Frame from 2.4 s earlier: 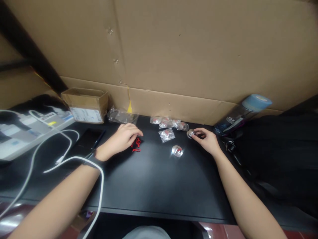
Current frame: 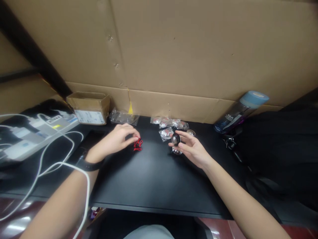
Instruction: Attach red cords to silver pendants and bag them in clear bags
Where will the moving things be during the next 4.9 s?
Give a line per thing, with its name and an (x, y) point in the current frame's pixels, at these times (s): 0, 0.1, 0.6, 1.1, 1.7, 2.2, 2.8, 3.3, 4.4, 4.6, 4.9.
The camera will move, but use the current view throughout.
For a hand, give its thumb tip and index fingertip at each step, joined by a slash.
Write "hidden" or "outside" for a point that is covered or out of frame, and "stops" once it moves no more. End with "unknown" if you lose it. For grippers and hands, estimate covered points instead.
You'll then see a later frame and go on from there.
silver pendant: (176, 139) (175, 141) (170, 145) (167, 149) (166, 149) (165, 150) (165, 150) (165, 149) (163, 150) (163, 152) (162, 155)
red cord: (138, 141) (145, 144) (165, 148) (165, 150) (165, 150) (161, 150) (162, 151) (162, 151) (168, 149) (169, 151) (167, 153)
left hand: (138, 139)/(139, 140) (147, 142)/(146, 144) (162, 148)/(162, 147) (164, 150)/(165, 150) (163, 151)/(166, 151) (164, 151)/(165, 149) (161, 152)/(164, 154) (164, 152)/(162, 140) (164, 157)/(166, 145) (164, 159)/(167, 147) (163, 162)/(165, 154)
right hand: (179, 145)/(176, 132) (177, 147)/(175, 134) (171, 154)/(169, 140) (169, 158)/(167, 143) (166, 160)/(166, 142) (165, 160)/(165, 143) (163, 160)/(164, 144) (165, 158)/(164, 144) (173, 150)/(173, 152) (174, 150)/(174, 152) (171, 153)/(170, 154)

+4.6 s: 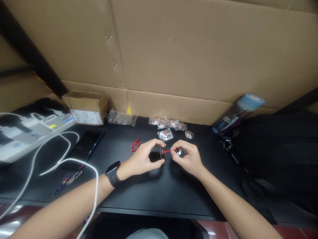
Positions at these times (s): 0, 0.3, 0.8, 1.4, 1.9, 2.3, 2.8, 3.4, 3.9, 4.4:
silver pendant with red cord: (179, 152) (179, 152) (176, 149) (173, 147) (164, 149) (161, 149) (164, 152) (169, 150) (172, 146) (176, 143)
silver pendant: (162, 153) (160, 156) (159, 158) (161, 155) (162, 149) (161, 149) (162, 152) (167, 150) (171, 146) (175, 143)
red cord: (167, 152) (165, 155) (163, 157) (160, 151) (158, 146) (158, 145) (161, 147) (164, 149) (168, 145) (172, 142)
clear plastic bag: hidden hidden hidden hidden hidden hidden hidden (124, 119) (125, 117) (156, 144)
left hand: (163, 160)/(166, 148) (162, 163)/(164, 155) (164, 163)/(164, 157) (161, 151)/(161, 153) (163, 146)/(162, 146) (162, 146)/(162, 145) (156, 147)/(159, 144) (130, 133)/(133, 124) (136, 128)/(140, 117) (158, 162)/(166, 159)
right hand: (172, 151)/(172, 154) (170, 154)/(169, 156) (167, 156)/(166, 156) (176, 146)/(175, 148) (169, 151)/(167, 151) (168, 152)/(161, 146) (163, 158)/(160, 146) (168, 155)/(165, 146) (171, 151)/(169, 141) (176, 148)/(174, 137)

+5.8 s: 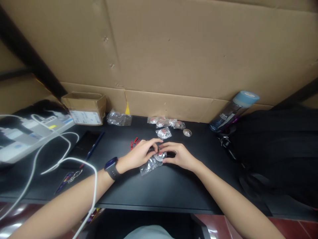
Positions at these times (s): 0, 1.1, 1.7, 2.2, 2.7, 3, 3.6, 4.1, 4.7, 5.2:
silver pendant with red cord: (160, 156) (160, 148) (162, 145) (162, 144) (162, 149) (163, 150) (162, 154) (159, 156) (160, 156) (161, 160)
silver pendant: (160, 157) (160, 148) (162, 146) (162, 145) (162, 150) (162, 151) (161, 155) (159, 157) (160, 157) (161, 161)
red cord: hidden (159, 147) (161, 146) (161, 144) (160, 149) (161, 150) (160, 153) (159, 155) (160, 156) hidden
clear plastic bag: (150, 165) (154, 156) (160, 150) (160, 154) (161, 154) (163, 150) (162, 153) (159, 153) (160, 157) (161, 160)
left hand: (156, 152)/(164, 141) (155, 145)/(157, 139) (155, 145)/(158, 140) (158, 147)/(163, 141) (158, 149)/(161, 146) (159, 152)/(163, 148) (160, 155)/(162, 155) (157, 148)/(156, 133) (151, 148)/(157, 153) (158, 169)/(159, 159)
right hand: (162, 163)/(158, 154) (166, 150)/(166, 139) (170, 147)/(170, 134) (169, 146)/(165, 140) (170, 146)/(166, 147) (171, 147)/(168, 145) (170, 148)/(168, 144) (165, 149)/(165, 147) (169, 150)/(162, 152) (170, 170)/(167, 167)

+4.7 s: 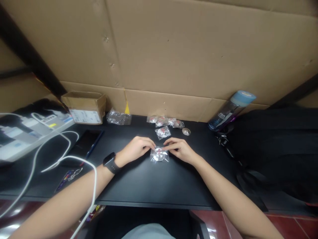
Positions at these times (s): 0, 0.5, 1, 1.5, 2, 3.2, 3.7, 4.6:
silver pendant with red cord: (159, 155) (161, 158) (162, 157) (163, 152) (162, 150) (146, 123) (143, 122) (143, 122)
silver pendant: (159, 155) (161, 159) (162, 158) (163, 152) (162, 151) (146, 123) (143, 122) (143, 122)
clear plastic bag: (160, 155) (160, 158) (161, 157) (163, 151) (162, 150) (146, 123) (143, 122) (143, 122)
left hand: (151, 147)/(156, 151) (157, 167)/(158, 157) (159, 162)/(163, 157) (159, 150)/(161, 149) (158, 148)/(160, 149) (142, 128)/(145, 127) (136, 128)/(139, 126) (137, 137)/(134, 139)
right hand: (168, 148)/(161, 150) (169, 168)/(166, 164) (168, 168)/(170, 164) (169, 152)/(167, 154) (166, 149)/(166, 150) (187, 134)/(184, 130) (186, 134)/(184, 127) (186, 133)/(186, 128)

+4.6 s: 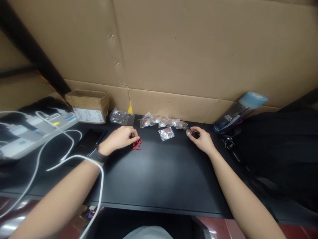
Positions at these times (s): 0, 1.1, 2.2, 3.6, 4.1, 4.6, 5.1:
silver pendant: (189, 132) (177, 137) (165, 149) stops
red cord: (138, 139) (158, 136) (164, 149) (162, 147) stops
left hand: (140, 138)/(137, 139) (156, 138)/(158, 135) (164, 148)/(165, 149) (160, 148)/(160, 143) (162, 149)/(159, 143) (163, 148)/(164, 148) (162, 147)/(163, 149)
right hand: (190, 135)/(190, 130) (178, 141)/(181, 131) (166, 157)/(169, 144) stops

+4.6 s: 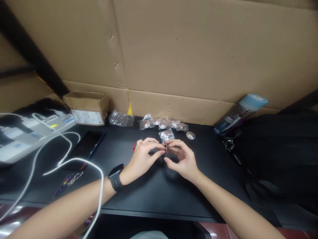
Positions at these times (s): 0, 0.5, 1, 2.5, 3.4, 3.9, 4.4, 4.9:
red cord: hidden hidden hidden hidden hidden hidden (144, 143) (157, 145)
left hand: (163, 151)/(165, 151) (162, 150)/(164, 152) (162, 152)/(163, 154) (163, 160)/(166, 148) (162, 165)/(172, 156) (140, 146)/(141, 140) (144, 144)/(147, 142) (157, 144)/(156, 145)
right hand: (165, 160)/(169, 148) (165, 160)/(169, 148) (163, 160)/(166, 145) (174, 152)/(173, 153) (179, 144)/(178, 142) (191, 138)/(190, 133) (190, 138)/(191, 131) (187, 138)/(189, 130)

